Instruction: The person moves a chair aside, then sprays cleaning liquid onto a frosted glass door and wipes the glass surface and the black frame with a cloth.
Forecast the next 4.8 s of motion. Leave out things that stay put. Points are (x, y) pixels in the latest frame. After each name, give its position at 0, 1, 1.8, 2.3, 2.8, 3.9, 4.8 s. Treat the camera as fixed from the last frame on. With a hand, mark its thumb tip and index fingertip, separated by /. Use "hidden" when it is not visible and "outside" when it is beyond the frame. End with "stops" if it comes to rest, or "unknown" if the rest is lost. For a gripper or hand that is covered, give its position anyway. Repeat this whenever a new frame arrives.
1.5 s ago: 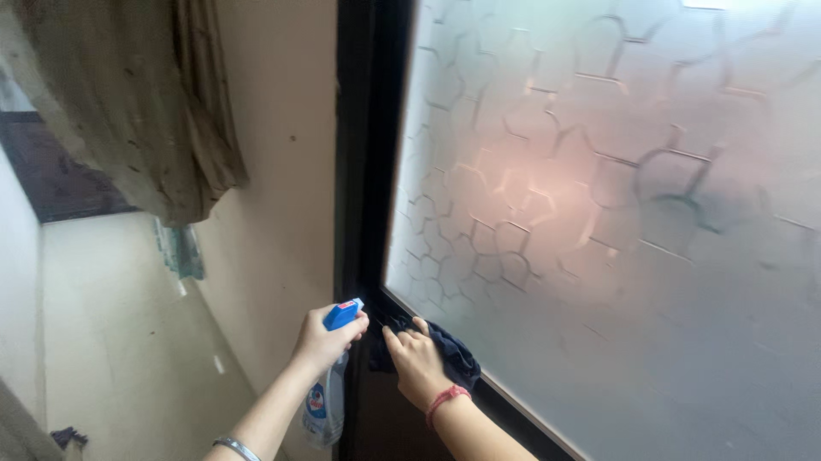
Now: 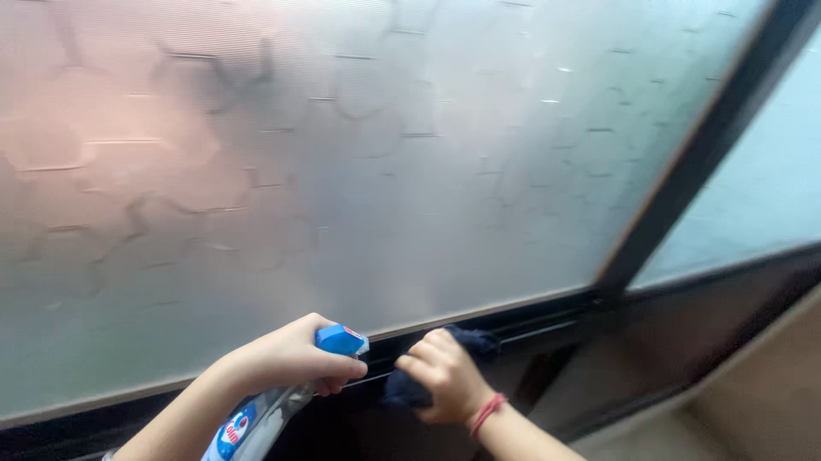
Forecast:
clear spray bottle with blue nozzle: (272, 410) (399, 374) (415, 366) (424, 350) (464, 342) (483, 344) (483, 341)
dark navy cloth: (443, 364) (554, 308) (507, 327) (546, 308) (572, 311) (573, 284) (565, 298)
left hand: (363, 371)/(347, 375) (457, 357)/(444, 363) (472, 346)/(460, 350) (474, 328)/(464, 332) (504, 330)/(493, 330) (514, 342)/(507, 337) (513, 340)/(506, 334)
right hand: (419, 405)/(401, 364) (533, 309)/(554, 296) (459, 335)/(481, 325) (550, 304)/(548, 308) (563, 317)/(588, 303) (575, 289)/(585, 280) (560, 311)/(566, 310)

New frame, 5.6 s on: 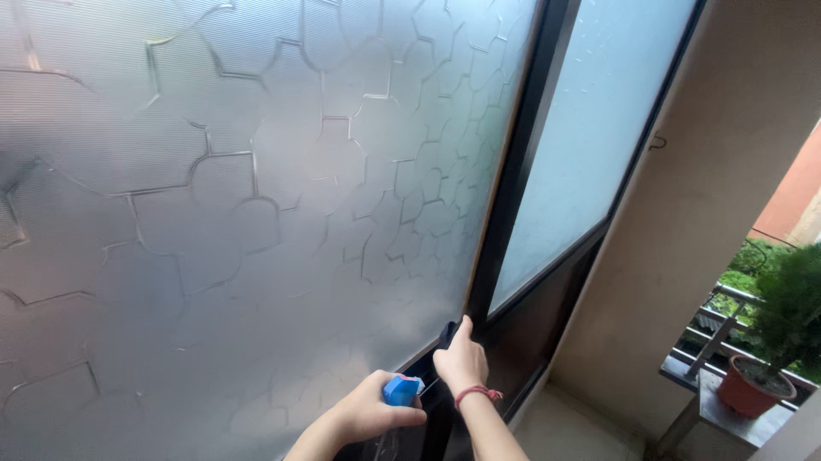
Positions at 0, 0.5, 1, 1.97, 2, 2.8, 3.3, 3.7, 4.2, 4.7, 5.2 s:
clear spray bottle with blue nozzle: (390, 435) (386, 439) (388, 443) outside outside outside outside outside outside outside (367, 456)
dark navy cloth: (449, 337) (454, 344) (450, 340) (418, 380) (416, 382) (428, 391) (450, 381) (397, 395) (419, 387) (421, 409) (403, 407)
left hand: (420, 420)/(410, 413) (419, 422)/(408, 417) (420, 423)/(413, 415) (403, 424)/(397, 421) (402, 424)/(396, 420) (393, 444)/(386, 440) (397, 458)/(388, 455) (373, 434)/(364, 436) (374, 402)/(372, 383) (398, 397)/(393, 394) (389, 383)/(391, 374)
right hand: (445, 354)/(468, 317) (435, 347)/(458, 339) (435, 346)/(464, 340) (417, 381)/(435, 369) (413, 382)/(430, 370) (419, 365)/(443, 361) (446, 360)/(471, 353) (391, 394)/(406, 384) (445, 345)/(437, 335) (459, 342)/(446, 347) (407, 432)/(394, 372)

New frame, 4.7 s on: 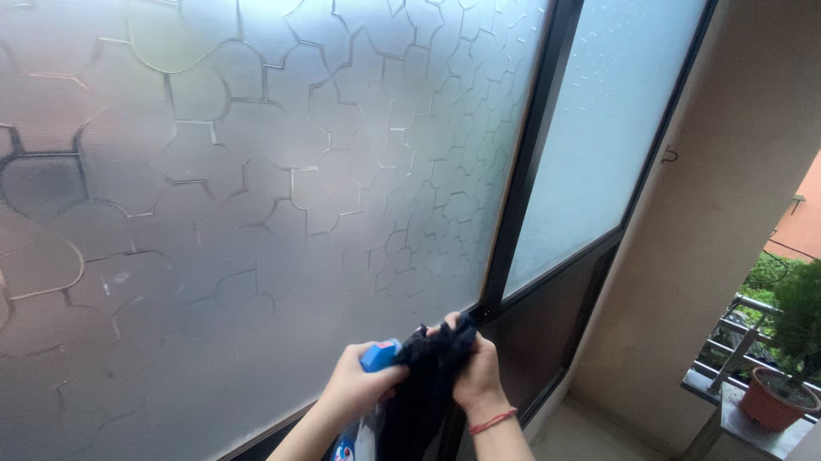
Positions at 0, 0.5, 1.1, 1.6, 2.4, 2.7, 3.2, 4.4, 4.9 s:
clear spray bottle with blue nozzle: (362, 417) (378, 412) (365, 403) (388, 372) (435, 373) (416, 375) (367, 354) (355, 353) (324, 359)
dark navy cloth: (426, 378) (410, 376) (438, 352) (438, 312) (487, 313) (462, 308) (519, 149) (464, 230) (451, 327)
left hand: (406, 367)/(402, 366) (399, 352)/(401, 347) (418, 344)/(410, 314) (430, 301)/(419, 294) (470, 321)/(474, 296) (464, 325)/(452, 316) (407, 297)/(396, 300) (394, 297)/(385, 300) (364, 299)/(354, 304)
right hand: (461, 323)/(449, 326) (413, 399)/(404, 349) (447, 330)/(446, 325) (486, 310)/(473, 277) (514, 283)/(501, 286) (493, 287)/(481, 285) (505, 162)/(526, 135) (467, 239)/(467, 241) (453, 324)/(451, 312)

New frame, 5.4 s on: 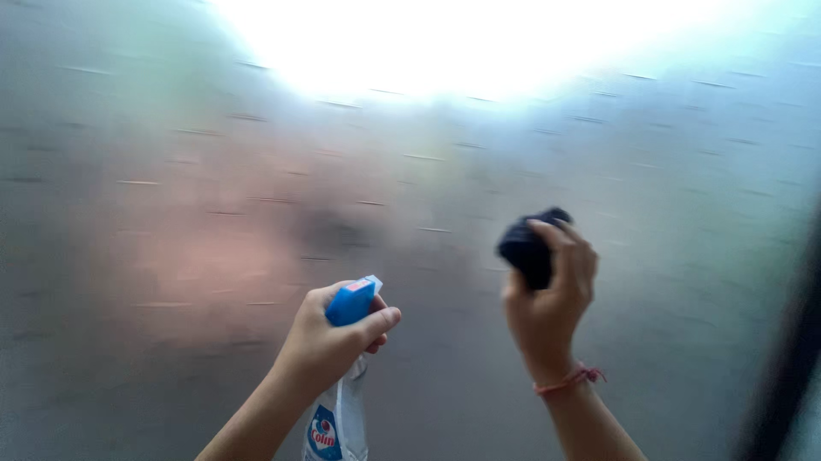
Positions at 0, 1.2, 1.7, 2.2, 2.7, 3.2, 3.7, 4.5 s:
clear spray bottle with blue nozzle: (340, 384) outside outside outside outside (35, 325) (64, 386) outside
dark navy cloth: (531, 246) (108, 70) (112, 73) (132, 70) (92, 76) (41, 85) outside (133, 373)
black-framed patterned frosted glass sliding panel: (398, 211) (398, 211) (398, 211) (282, 153) (301, 150) (324, 156) (344, 147) (344, 147)
left hand: (396, 314)/(386, 321) outside outside outside (43, 216)/(24, 223) (119, 209)/(69, 212) (123, 306)/(97, 317) (28, 369)/(8, 353)
right hand: (519, 257)/(531, 227) (21, 101)/outside (30, 101)/outside (70, 104)/(8, 36) (116, 83)/(81, 37) (73, 109)/(55, 130) outside (98, 388)/(121, 358)

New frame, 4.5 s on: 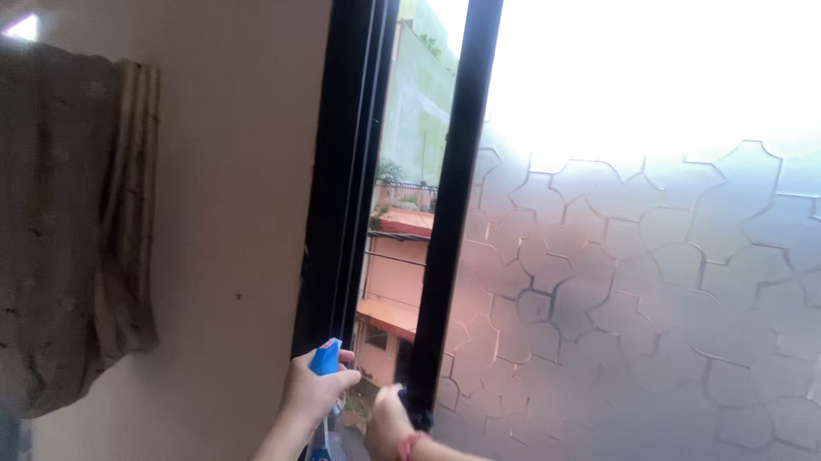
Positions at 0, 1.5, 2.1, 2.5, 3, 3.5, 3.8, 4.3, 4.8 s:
clear spray bottle with blue nozzle: (326, 416) (294, 205) (286, 234) (278, 292) (277, 319) (294, 372) (296, 375) (301, 384) (288, 324)
dark navy cloth: (410, 410) outside (371, 83) (361, 117) (350, 268) (363, 372) (365, 439) (397, 231) (356, 102)
left hand: (356, 377)/(351, 362) (336, 119)/(320, 129) (320, 151)/(312, 156) (318, 212)/(303, 217) (314, 236)/(301, 244) (335, 296)/(313, 283) (340, 301)/(313, 288) (343, 311)/(320, 298) (333, 250)/(314, 253)
right hand: (388, 411)/(406, 392) outside (347, 78)/(353, 69) (340, 118)/(343, 109) (330, 274)/(331, 259) (343, 384)/(345, 365) (347, 460)/(347, 438) (384, 237)/(410, 205) (341, 106)/(359, 82)

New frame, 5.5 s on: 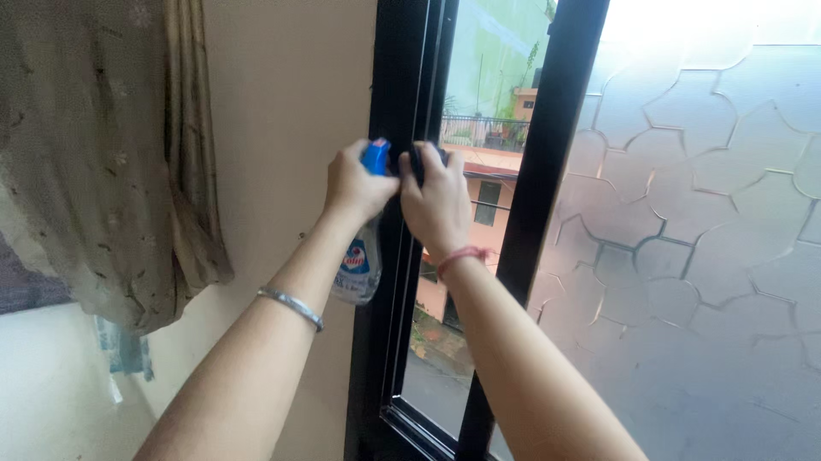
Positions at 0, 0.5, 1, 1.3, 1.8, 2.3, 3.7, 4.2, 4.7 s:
clear spray bottle with blue nozzle: (362, 234) (363, 338) (366, 423) outside (364, 307) (345, 98) (363, 277) (359, 391) (380, 420)
dark navy cloth: (426, 161) (424, 274) (426, 392) (418, 446) (449, 261) hidden (448, 154) (435, 333) (446, 401)
left hand: (400, 175)/(382, 157) (400, 271)/(375, 258) (406, 366)/(382, 357) (404, 414)/(380, 404) (416, 236)/(384, 226) (434, 8)/outside (424, 222)/(390, 183) (408, 347)/(377, 307) (420, 409)/(392, 366)
right hand: (404, 157)/(415, 146) (400, 275)/(410, 260) (402, 397)/(408, 380) outside/(407, 450) (447, 271)/(438, 258) outside (425, 140)/(444, 159) (418, 330)/(426, 334) (432, 401)/(439, 406)

